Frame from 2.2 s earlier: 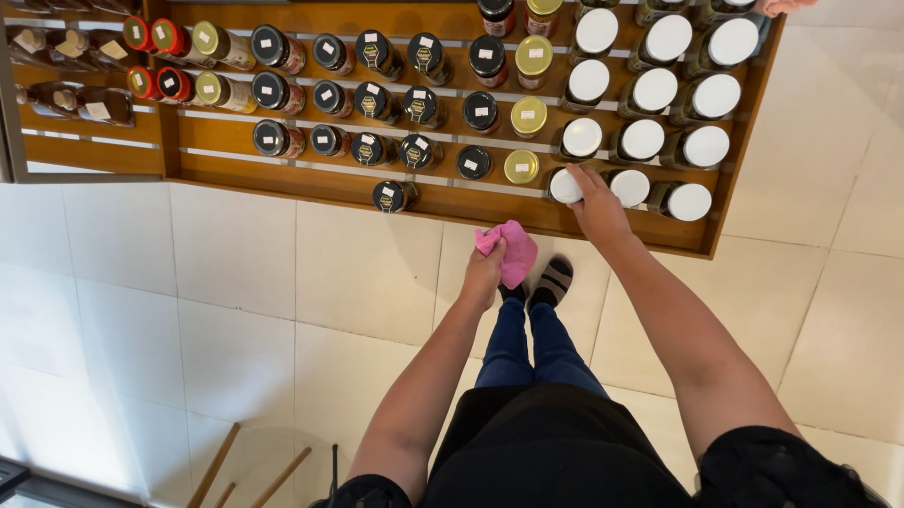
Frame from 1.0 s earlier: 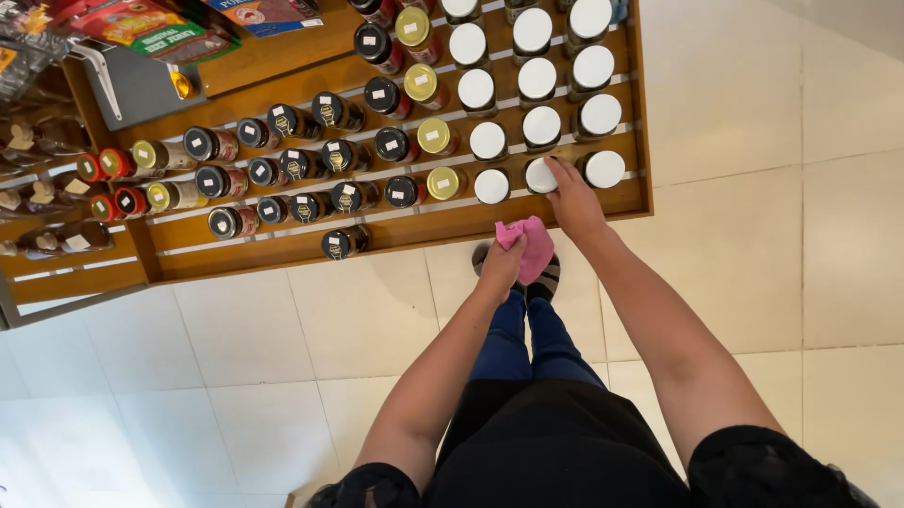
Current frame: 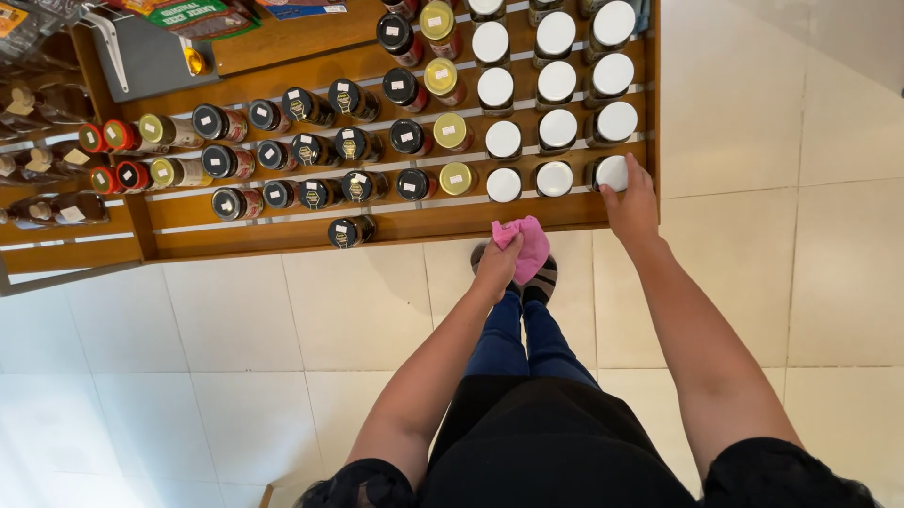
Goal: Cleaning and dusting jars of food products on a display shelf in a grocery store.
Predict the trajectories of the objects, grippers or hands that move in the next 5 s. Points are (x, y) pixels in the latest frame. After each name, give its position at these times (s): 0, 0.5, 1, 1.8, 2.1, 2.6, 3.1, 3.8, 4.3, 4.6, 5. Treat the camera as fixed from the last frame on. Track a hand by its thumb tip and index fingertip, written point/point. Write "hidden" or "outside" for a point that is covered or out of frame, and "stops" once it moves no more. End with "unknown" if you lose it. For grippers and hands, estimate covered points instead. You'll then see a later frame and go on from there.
pink cleaning cloth: (525, 246) (520, 257) (518, 261) (442, 256) (395, 257) (379, 280) (412, 272) (419, 201) (402, 196) (405, 212) (366, 204)
gold-lidded jar with red label: (456, 178) (456, 178) (456, 178) (456, 178) (450, 199) (434, 206) (439, 219) (452, 251) (468, 234) (467, 224) (446, 206)
white-lidded glass jar: (613, 174) (615, 177) (593, 200) stops
left hand: (520, 234)/(522, 229) (513, 246)/(515, 237) (510, 248)/(509, 238) (428, 247)/(437, 232) (380, 240)/(398, 233) (376, 272)/(397, 263) (399, 287)/(412, 263) (411, 204)/(414, 179) (414, 215)/(406, 188) (415, 225)/(403, 200) (373, 218)/(366, 192)
right hand: (603, 187)/(632, 153) (590, 208)/(625, 169) (531, 256)/(522, 242) (454, 240)/(443, 237) (448, 218)/(464, 194) (429, 221)/(444, 184) (413, 264)/(425, 235) (442, 269)/(467, 219) (460, 248)/(479, 205) (463, 227)/(483, 198) (444, 224)/(452, 182)

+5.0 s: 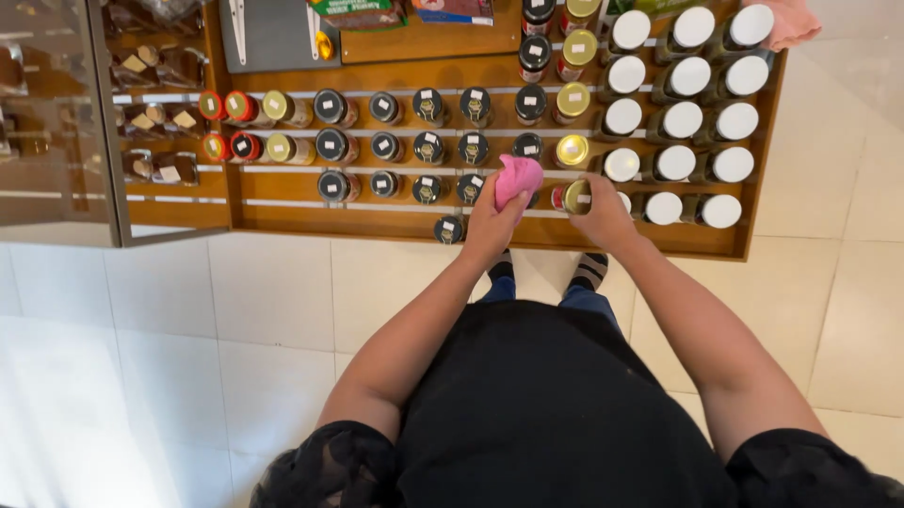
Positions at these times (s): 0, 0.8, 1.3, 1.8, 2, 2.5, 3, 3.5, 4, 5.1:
pink cleaning cloth: (517, 181) (484, 190) (491, 196) (484, 198) (493, 195) (570, 188) (594, 200) (657, 200) (587, 208) (500, 165)
gold-lidded jar with red label: (573, 196) (556, 195) stops
gold-lidded jar with red label: (571, 150) (571, 150) (571, 150) (555, 158) (557, 151) (617, 196) (667, 217) (662, 230) (675, 214) (560, 157)
left hand: (525, 194)/(515, 169) (488, 203)/(479, 181) (495, 208)/(487, 185) (491, 210)/(481, 191) (498, 203)/(491, 187) (565, 173)/(583, 166) (595, 199)/(590, 182) (650, 234)/(660, 189) (589, 218)/(576, 192) (498, 163)/(494, 146)
right hand: (568, 213)/(583, 174) (553, 213)/(566, 174) (547, 183)/(567, 145) (554, 179)/(560, 139) (554, 171)/(566, 131) (594, 222)/(635, 161) (627, 246)/(658, 195) (633, 246)/(651, 202) (660, 218)/(666, 189) (550, 172)/(574, 135)

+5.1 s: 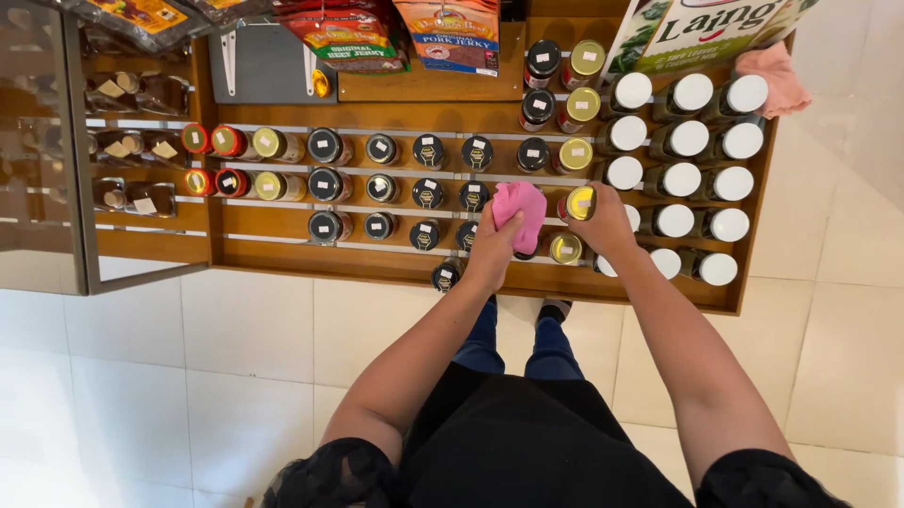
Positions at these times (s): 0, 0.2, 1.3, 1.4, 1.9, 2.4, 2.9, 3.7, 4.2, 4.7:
pink cleaning cloth: (520, 213) (517, 207) (503, 213) (500, 220) (525, 222) (592, 225) (623, 257) (681, 274) (609, 277) (580, 251)
gold-lidded jar with red label: (573, 155) (573, 155) (573, 148) (574, 151) (597, 149) (661, 251) (693, 283) (706, 286) (678, 300) (650, 270)
left hand: (520, 212)/(513, 192) (516, 210)/(508, 190) (503, 216)/(497, 195) (501, 223)/(495, 203) (525, 223)/(516, 200) (585, 215)/(609, 212) (621, 253)/(614, 229) (692, 303)/(681, 261) (610, 269)/(636, 261) (589, 259)/(584, 237)
right hand: (566, 219)/(591, 182) (560, 213)/(582, 175) (570, 169)/(582, 125) (568, 173)/(578, 126) (590, 170)/(614, 122) (648, 281)/(691, 219) (660, 312)/(686, 261) (675, 302)/(693, 260) (657, 336)/(682, 269) (632, 275)/(654, 239)

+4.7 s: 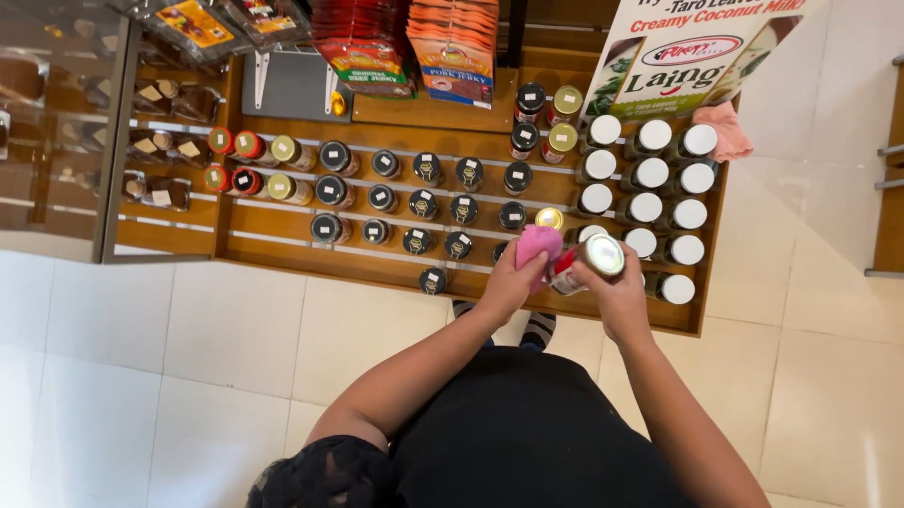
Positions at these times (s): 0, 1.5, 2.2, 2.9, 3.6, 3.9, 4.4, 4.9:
pink cleaning cloth: (538, 248) (487, 198) (482, 205) (467, 200) (503, 194) (533, 217) (570, 257) (559, 271)
gold-lidded jar with red label: (592, 262) (546, 168) stops
gold-lidded jar with red label: (559, 140) (559, 140) (559, 140) (553, 138) (573, 150) (596, 213) (614, 288) (604, 313)
left hand: (544, 254)/(543, 239) (485, 196)/(481, 184) (480, 203)/(475, 190) (467, 199)/(460, 186) (504, 190)/(499, 174) (534, 205)/(538, 198) (573, 249)/(594, 250) (556, 264)/(552, 249)
right hand: (577, 266)/(598, 239) (536, 186)/(558, 155) (531, 183)/(558, 149) (542, 151)/(551, 113) (568, 162)/(590, 120) (592, 231)/(618, 181) (593, 314)/(652, 245) (576, 342)/(597, 301)

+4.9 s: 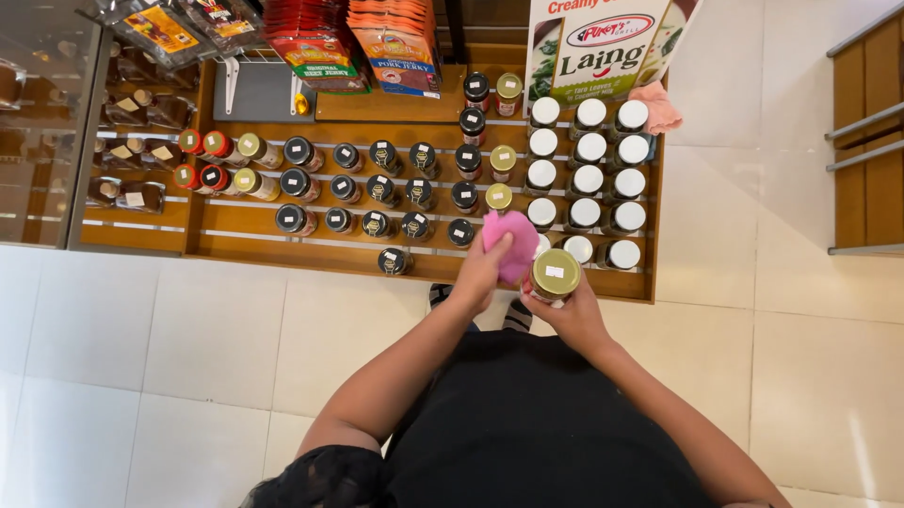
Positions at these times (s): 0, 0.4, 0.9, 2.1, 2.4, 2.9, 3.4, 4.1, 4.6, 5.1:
pink cleaning cloth: (511, 243) (583, 270) (571, 246) (539, 230) (549, 234) (586, 252) (522, 229) (503, 221) (494, 210) (464, 155)
gold-lidded jar with red label: (552, 277) (570, 270) (591, 263) (580, 270) (574, 276) (560, 295) (582, 247) (530, 217) (512, 177) (533, 124)
left hand: (506, 234)/(505, 223) (558, 296)/(584, 267) (562, 283)/(573, 245) (545, 246)/(542, 222) (549, 241)/(553, 224) (574, 282)/(589, 241) (526, 240)/(517, 216) (502, 210)/(518, 207) (492, 195)/(509, 193) (450, 141)/(447, 138)
right hand: (524, 302)/(544, 264) (537, 306)/(543, 270) (559, 280)/(568, 253) (554, 287)/(566, 259) (553, 299)/(563, 266) (536, 312)/(542, 278) (559, 261)/(572, 235) (505, 239)/(531, 193) (499, 197)/(522, 157) (523, 141)/(549, 113)

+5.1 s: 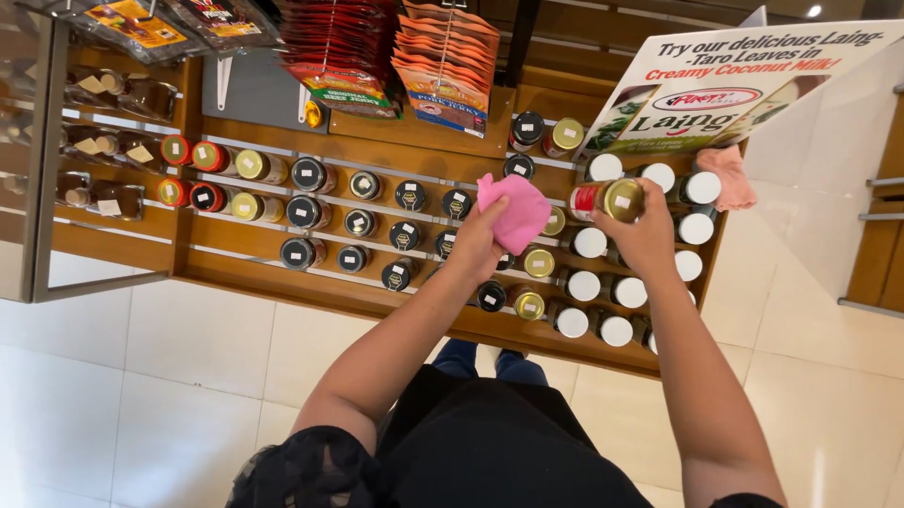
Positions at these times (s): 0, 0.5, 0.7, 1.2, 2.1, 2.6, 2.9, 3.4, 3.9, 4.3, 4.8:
pink cleaning cloth: (514, 212) (484, 201) (473, 200) (470, 204) (465, 215) (466, 219) (472, 213) (536, 247) (576, 313) (701, 443) (669, 414)
gold-lidded jar with red label: (610, 200) (564, 167) (557, 166) (555, 165) hidden hidden hidden (570, 175) stops
black-lidded jar with red label: (518, 168) (518, 168) (518, 168) (518, 168) (523, 156) (524, 157) (552, 160) (585, 309) (649, 377) (664, 389) (679, 400)
left hand: (502, 200)/(493, 180) (469, 188)/(466, 171) (458, 188)/(461, 174) (455, 193)/(460, 181) (450, 204)/(450, 190) (452, 208)/(452, 193) (462, 202)/(455, 181) (535, 229)/(547, 214) (580, 307)/(589, 281) (674, 468)/(719, 446) (665, 443)/(670, 405)
right hand: (593, 215)/(629, 182) (547, 182)/(579, 149) (543, 179)/(570, 148) (542, 178)/(568, 146) (525, 160)/(534, 135) (524, 176)/(533, 137) (544, 182)/(574, 140) (561, 311)/(620, 254) (588, 369)/(613, 331) (614, 392)/(641, 358) (623, 400)/(637, 359)

